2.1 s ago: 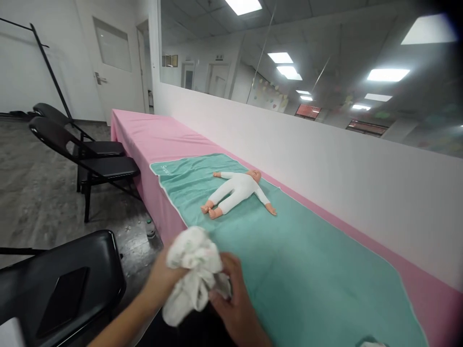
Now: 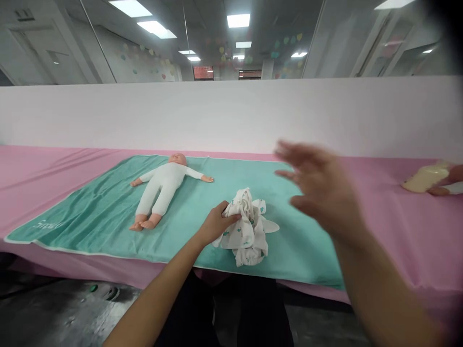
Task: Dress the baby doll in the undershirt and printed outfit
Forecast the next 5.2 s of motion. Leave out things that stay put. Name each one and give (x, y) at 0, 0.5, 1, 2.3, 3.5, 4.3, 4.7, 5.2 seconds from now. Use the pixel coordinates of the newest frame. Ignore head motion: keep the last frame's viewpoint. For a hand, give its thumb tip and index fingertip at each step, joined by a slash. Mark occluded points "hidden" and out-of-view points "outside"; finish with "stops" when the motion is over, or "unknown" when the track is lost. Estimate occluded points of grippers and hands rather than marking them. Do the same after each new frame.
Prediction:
white printed baby shirt: hidden hidden hidden (151, 262) (223, 221) (234, 199) (229, 204) (225, 188)
white printed baby pants: (247, 227) (243, 232) (239, 229) (319, 233) stops
left hand: (239, 214)/(230, 217) (226, 215)/(226, 218) (222, 213)/(224, 218) (125, 226)/(143, 223) (202, 206)/(193, 202) (222, 185)/(222, 179) (227, 196)/(228, 190) unknown

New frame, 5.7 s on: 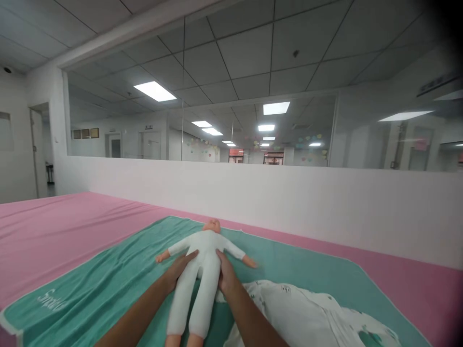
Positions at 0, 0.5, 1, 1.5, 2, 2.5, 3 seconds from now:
baby doll with white cloth body: (203, 258) (309, 329) (317, 329) (318, 335) (312, 339) (317, 340) (317, 340)
white printed baby shirt: (304, 316) (304, 316) (304, 316) outside (268, 346) (279, 346) (278, 337)
left hand: (198, 251)/(203, 252) (308, 321)/(299, 303) (303, 317)/(295, 309) (255, 289)/(256, 297) (250, 282)/(251, 285) (258, 298)/(256, 296) (263, 280)/(264, 282)
right hand: (218, 250)/(214, 250) (334, 317)/(316, 312) unknown

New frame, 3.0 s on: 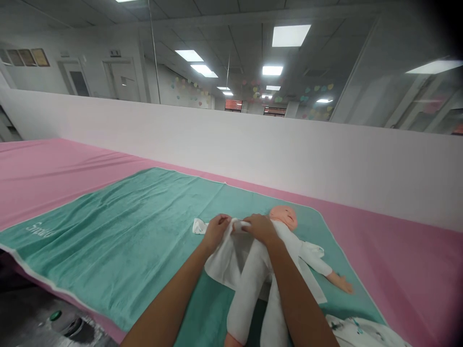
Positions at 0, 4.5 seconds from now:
baby doll with white cloth body: (266, 255) (251, 250)
white printed baby shirt: (230, 255) (277, 271)
left hand: (231, 220)/(233, 221) (279, 231)/(285, 226)
right hand: (245, 227)/(243, 226) (283, 245)/(280, 242)

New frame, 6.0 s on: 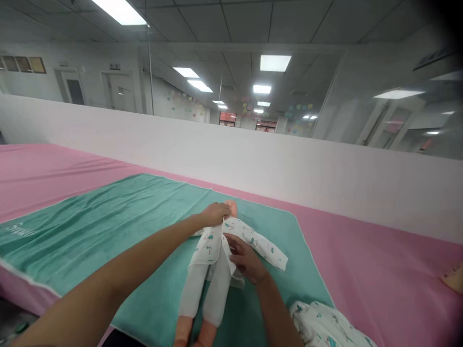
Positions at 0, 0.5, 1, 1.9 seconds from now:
white printed baby pants: (327, 326) (327, 326) (327, 326) outside
left hand: (223, 219)/(224, 222) (213, 262)/(228, 250) (203, 263)/(213, 263) outside
right hand: (231, 257)/(225, 236) (236, 280)/(230, 271) outside outside

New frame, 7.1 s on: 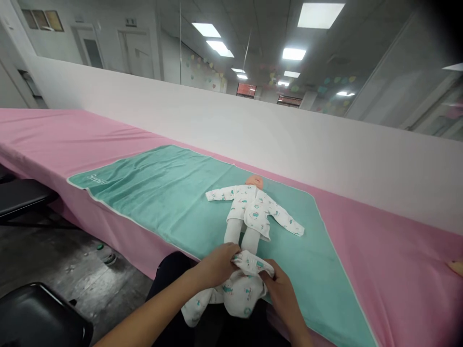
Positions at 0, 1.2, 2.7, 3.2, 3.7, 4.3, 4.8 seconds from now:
white printed baby pants: (237, 286) (272, 304) (267, 299) (239, 311) (202, 314) (243, 274) (260, 276)
left hand: (241, 265)/(240, 263) (257, 295)/(257, 279) (279, 269)/(279, 251) (262, 268)/(259, 263) (214, 280)/(217, 281) (235, 251)/(242, 252) (256, 262)/(261, 255)
right hand: (260, 268)/(255, 262) (301, 323)/(295, 319) (284, 250)/(257, 244) unknown

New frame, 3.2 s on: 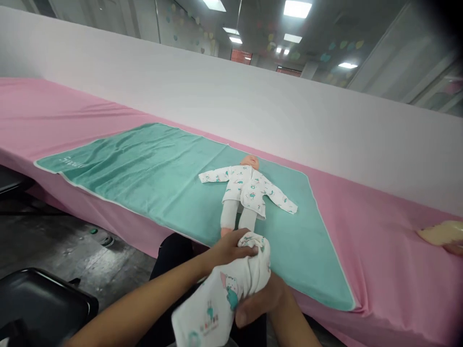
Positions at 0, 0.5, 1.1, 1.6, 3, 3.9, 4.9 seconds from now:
white printed baby pants: (231, 287) (195, 294) (236, 251) (253, 253) (246, 240) (255, 236) (248, 225)
left hand: (255, 247)/(252, 241) (206, 262)/(210, 261) (229, 231)/(235, 232) (249, 240)/(254, 233) (257, 222)/(260, 217) (263, 209)/(256, 213) (239, 197)/(237, 197)

